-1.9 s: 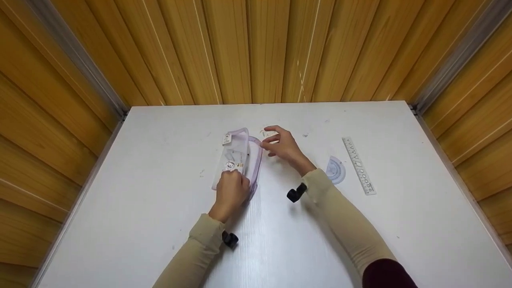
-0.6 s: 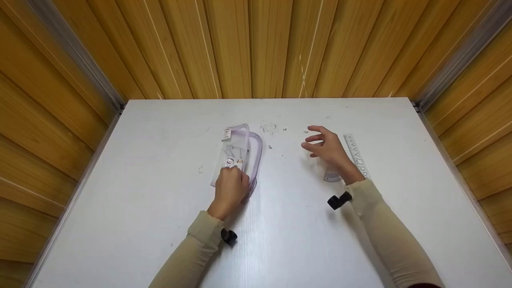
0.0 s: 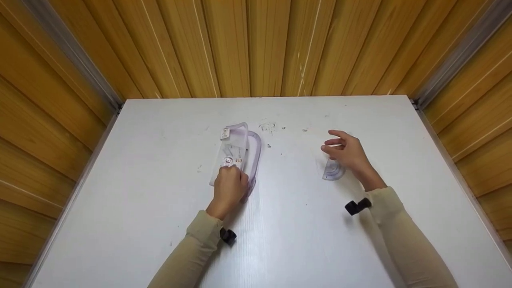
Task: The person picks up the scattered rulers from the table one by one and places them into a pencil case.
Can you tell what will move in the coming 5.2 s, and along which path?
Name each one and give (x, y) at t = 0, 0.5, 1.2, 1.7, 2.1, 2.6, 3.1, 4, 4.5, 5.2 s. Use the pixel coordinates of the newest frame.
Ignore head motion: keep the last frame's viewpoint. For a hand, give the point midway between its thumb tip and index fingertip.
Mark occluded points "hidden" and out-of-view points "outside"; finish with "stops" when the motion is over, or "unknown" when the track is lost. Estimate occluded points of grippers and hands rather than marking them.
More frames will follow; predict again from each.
right hand: (330, 142) (341, 146) (343, 152) (341, 159) (339, 162) (340, 163) (338, 162) (337, 159) (342, 157) (342, 158)

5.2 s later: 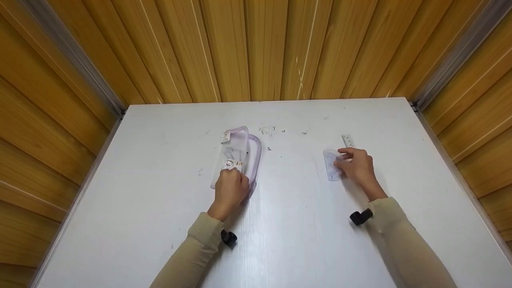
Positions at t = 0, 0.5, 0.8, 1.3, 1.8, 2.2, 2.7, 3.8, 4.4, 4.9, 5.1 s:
clear blue protractor: (333, 164) (333, 162) (331, 160) (328, 157) (326, 157) (322, 156) (316, 155) (299, 151) (289, 149) (280, 148) (276, 147)
right hand: (342, 160) (342, 157) (340, 153) (337, 150) (335, 149) (331, 148) (325, 146) (307, 141) (297, 140) (288, 138) (284, 138)

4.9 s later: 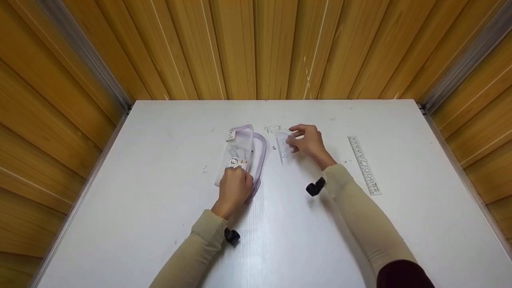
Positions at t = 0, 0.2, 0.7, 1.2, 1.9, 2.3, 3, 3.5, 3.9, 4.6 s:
clear blue protractor: (285, 147) (281, 146) (272, 145) (262, 147) (251, 149) (247, 149) (242, 151) stops
right hand: (293, 138) (289, 137) (280, 137) (269, 140) (258, 143) (256, 145) stops

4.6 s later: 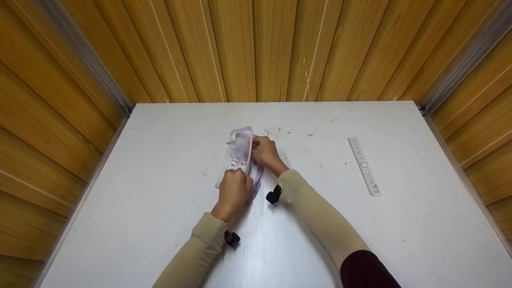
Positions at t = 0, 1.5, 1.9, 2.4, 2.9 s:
right hand: (256, 151) (257, 146) (259, 146) (263, 144) (274, 140)

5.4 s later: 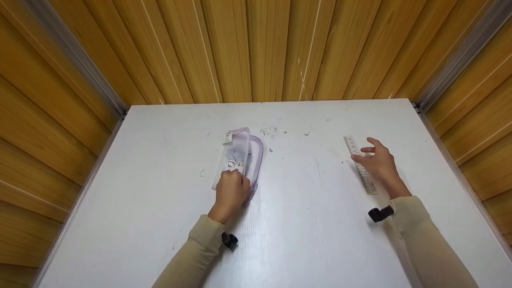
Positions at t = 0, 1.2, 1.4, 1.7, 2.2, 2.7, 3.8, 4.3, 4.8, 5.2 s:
clear straight stencil ruler: (360, 165) (361, 164) (361, 164) (361, 165) (361, 167) (361, 166) (358, 165) (355, 164) (349, 162) (343, 159)
right hand: (365, 148) (366, 160) (366, 160) (366, 160) (367, 162) (366, 161) (365, 158) (361, 156) (355, 154) (349, 151)

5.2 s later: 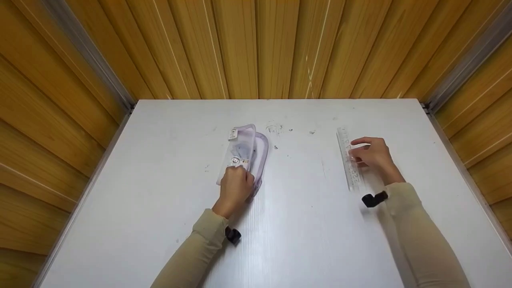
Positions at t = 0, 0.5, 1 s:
clear straight stencil ruler: (349, 158) (341, 157) (333, 154)
right hand: (355, 150) (346, 147) (338, 145)

